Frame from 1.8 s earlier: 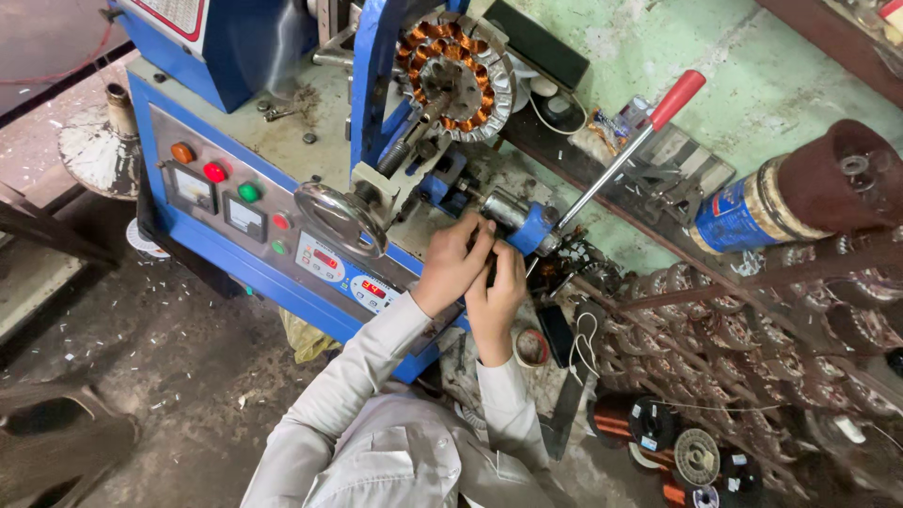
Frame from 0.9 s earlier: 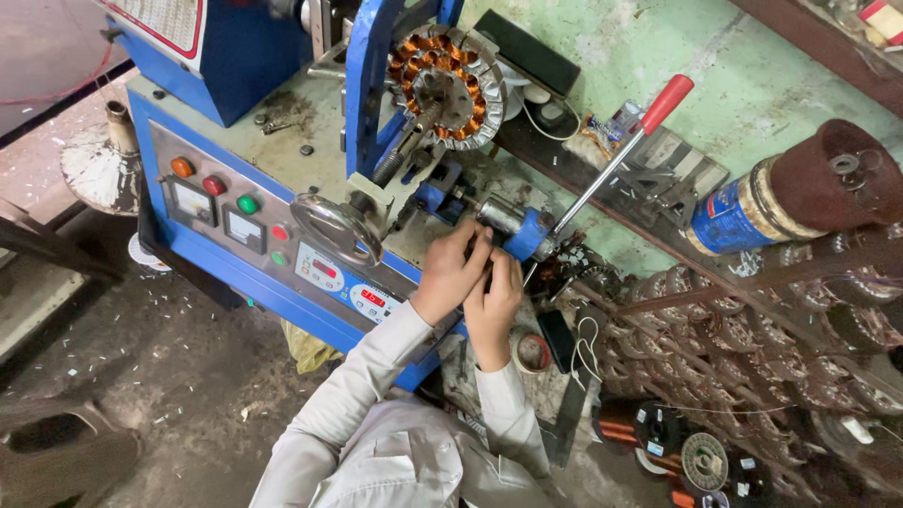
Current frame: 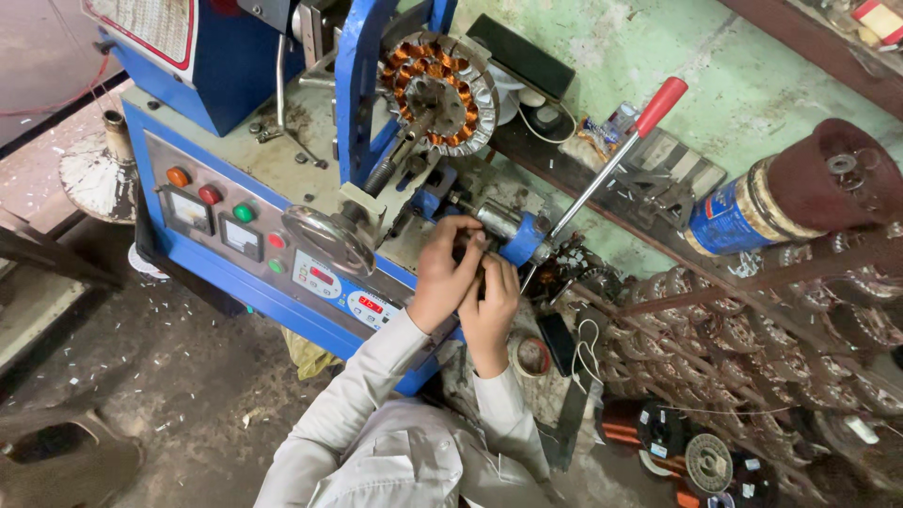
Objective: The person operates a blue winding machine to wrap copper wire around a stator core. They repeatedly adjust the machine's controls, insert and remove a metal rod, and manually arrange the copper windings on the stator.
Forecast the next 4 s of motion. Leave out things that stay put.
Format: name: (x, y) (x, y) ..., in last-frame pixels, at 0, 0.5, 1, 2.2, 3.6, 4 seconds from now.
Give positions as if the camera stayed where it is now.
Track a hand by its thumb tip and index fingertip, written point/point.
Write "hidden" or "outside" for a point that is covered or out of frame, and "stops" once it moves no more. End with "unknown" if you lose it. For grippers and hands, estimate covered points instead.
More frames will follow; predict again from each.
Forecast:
red-handled metal lever: (617, 158) (617, 158) (617, 158) (572, 281) (642, 158) (624, 161)
copper-wound stator core: (439, 95) (439, 95) (439, 95) (458, 97) (464, 89) (452, 98)
left hand: (479, 238)/(473, 227) (236, 221)/(247, 189) (466, 280)/(451, 246) (507, 157)/(414, 74) (511, 154)/(413, 75) (507, 152)/(404, 75)
right hand: (477, 272)/(479, 255) (479, 273)/(476, 261) (657, 186)/(664, 182) (608, 331)/(589, 345) (712, 52)/(704, 81) (610, 28)/(614, 9)

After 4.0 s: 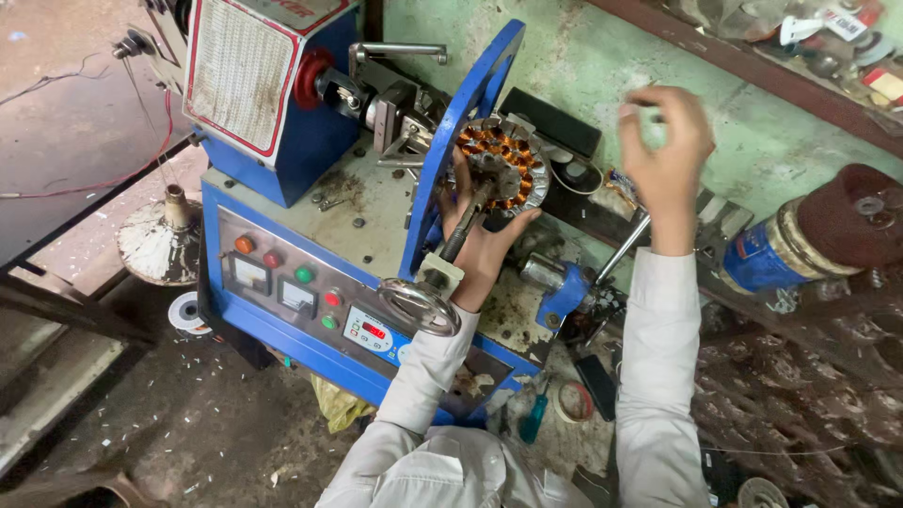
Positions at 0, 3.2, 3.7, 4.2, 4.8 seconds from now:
left hand: (539, 211)/(453, 146) (417, 459)/(420, 457) (397, 440)/(402, 431) (430, 460)/(430, 459) (397, 439)/(400, 436)
right hand: (632, 110)/(636, 95) (481, 134)/(484, 131) (487, 140)/(474, 131) (489, 144)/(474, 135) (491, 143)/(480, 107)

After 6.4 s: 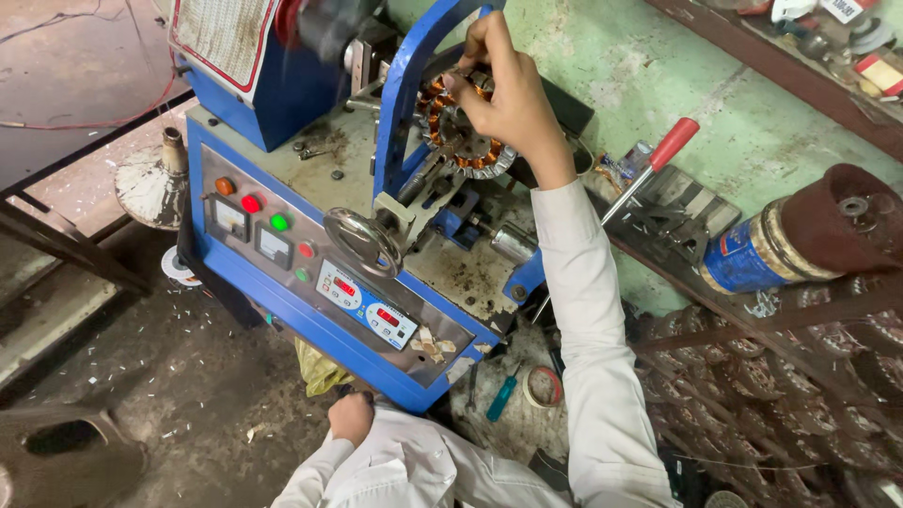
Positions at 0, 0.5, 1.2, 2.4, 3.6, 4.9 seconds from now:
copper-wound stator core: (468, 123) (463, 127) (466, 124) (461, 119) (452, 121) (449, 127)
left hand: (367, 396)/(369, 400) (394, 420)/(395, 423) (366, 404)/(367, 407) (404, 370)/(416, 362) (461, 292)/(466, 292) (460, 298)/(466, 300)
right hand: (446, 78)/(474, 54) (453, 79)/(471, 56) (453, 81)/(475, 58) (481, 117)/(503, 92) (468, 180)/(488, 151) (472, 179)/(486, 172)

